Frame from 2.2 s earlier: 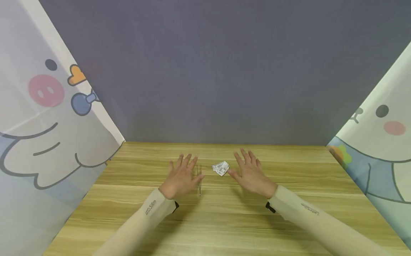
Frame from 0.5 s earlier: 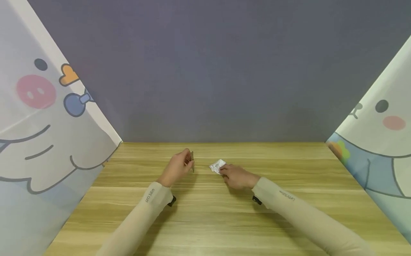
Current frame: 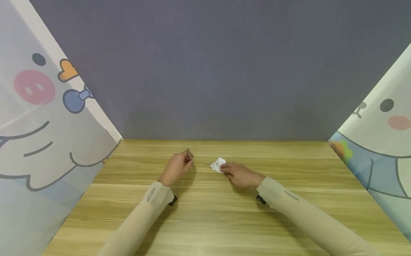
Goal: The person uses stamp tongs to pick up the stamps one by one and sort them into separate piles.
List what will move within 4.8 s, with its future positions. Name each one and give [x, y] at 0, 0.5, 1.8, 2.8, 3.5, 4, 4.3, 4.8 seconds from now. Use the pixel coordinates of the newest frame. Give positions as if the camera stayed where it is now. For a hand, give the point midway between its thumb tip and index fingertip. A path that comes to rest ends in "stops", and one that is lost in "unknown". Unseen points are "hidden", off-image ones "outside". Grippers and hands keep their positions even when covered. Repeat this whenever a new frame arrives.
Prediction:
metal stamp tongs: [191, 158] [207, 152] [214, 151] [188, 144] [175, 145] [172, 146] [177, 146] [189, 147]
white printed stamp: hidden hidden [217, 165] [198, 159] [182, 159] stops
left hand: [192, 162] [208, 154] [216, 155] [190, 147] [175, 148] [172, 148] [177, 147] [191, 149]
right hand: [224, 174] [222, 174] [223, 177] [221, 179] [221, 180] [220, 179] [214, 173] [211, 175]

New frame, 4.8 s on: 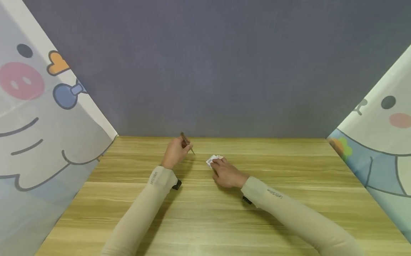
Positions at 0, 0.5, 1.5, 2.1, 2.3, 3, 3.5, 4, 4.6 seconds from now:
metal stamp tongs: [187, 143] [198, 146] [207, 147] [203, 146] [196, 142] [176, 137] [167, 139] [168, 144] [172, 139]
white printed stamp: hidden hidden [213, 163] [209, 159] [204, 156] [187, 150] [177, 151] [176, 157] [177, 158]
left hand: [189, 146] [201, 149] [209, 150] [203, 147] [197, 144] [177, 138] [168, 140] [168, 144] [174, 140]

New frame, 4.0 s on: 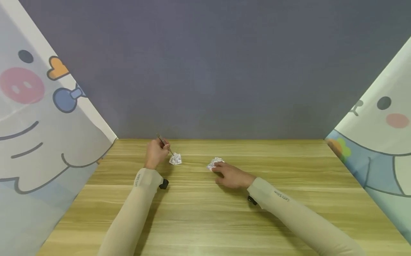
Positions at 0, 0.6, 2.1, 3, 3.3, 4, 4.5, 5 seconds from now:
metal stamp tongs: [166, 146] [170, 141] [213, 151] [212, 148] [203, 144] [177, 141] [167, 147] [165, 147]
white printed stamp: hidden hidden [219, 164] [217, 161] [212, 155] [187, 152] [176, 156] [175, 159]
left hand: [166, 146] [172, 142] [215, 153] [214, 149] [206, 145] [179, 142] [166, 146] [166, 149]

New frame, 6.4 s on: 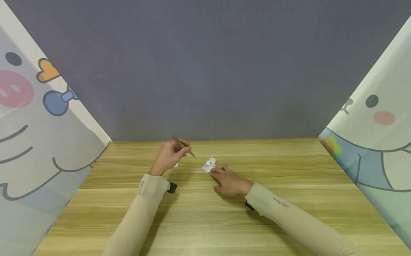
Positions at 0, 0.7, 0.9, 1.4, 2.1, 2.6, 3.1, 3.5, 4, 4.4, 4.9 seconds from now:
metal stamp tongs: [185, 146] [200, 152] [200, 151] [200, 151] [201, 150] [201, 150] [202, 150] [203, 151] [203, 151] [199, 148] [180, 144]
white printed stamp: hidden [208, 166] [208, 166] [208, 166] [208, 166] [208, 166] [208, 166] [209, 165] [209, 164] [206, 161] [188, 157]
left hand: [188, 149] [203, 153] [203, 153] [203, 152] [204, 152] [204, 151] [204, 151] [206, 152] [205, 153] [201, 148] [181, 145]

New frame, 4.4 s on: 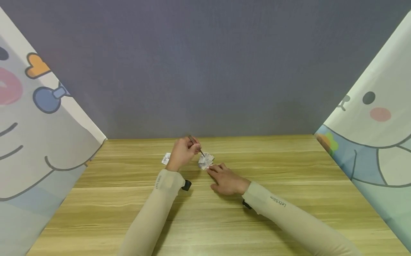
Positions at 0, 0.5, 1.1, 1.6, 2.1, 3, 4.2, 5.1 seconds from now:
metal stamp tongs: [196, 146] [177, 142] [161, 147] [163, 142] [189, 146] [199, 147] [204, 142] [230, 144]
white printed stamp: [204, 159] [185, 155] [168, 158] stops
cream stamp: hidden hidden hidden hidden hidden [210, 159] [212, 155] [235, 156]
left hand: [198, 146] [178, 143] [160, 148] [163, 144] [190, 147] [201, 148] [207, 141] [232, 143]
right hand: [207, 180] [207, 181] [207, 181] [208, 175] [205, 174] [207, 176] [217, 163] [238, 162]

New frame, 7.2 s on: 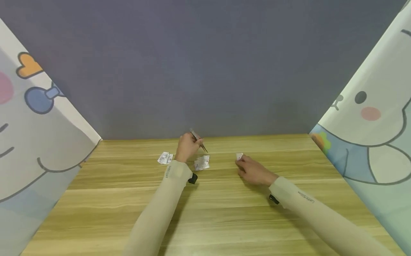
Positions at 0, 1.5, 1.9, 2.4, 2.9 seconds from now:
metal stamp tongs: [200, 141] [193, 147] [194, 147] [192, 146] [186, 151]
left hand: [201, 142] [195, 149] [195, 149] [193, 149] [188, 153]

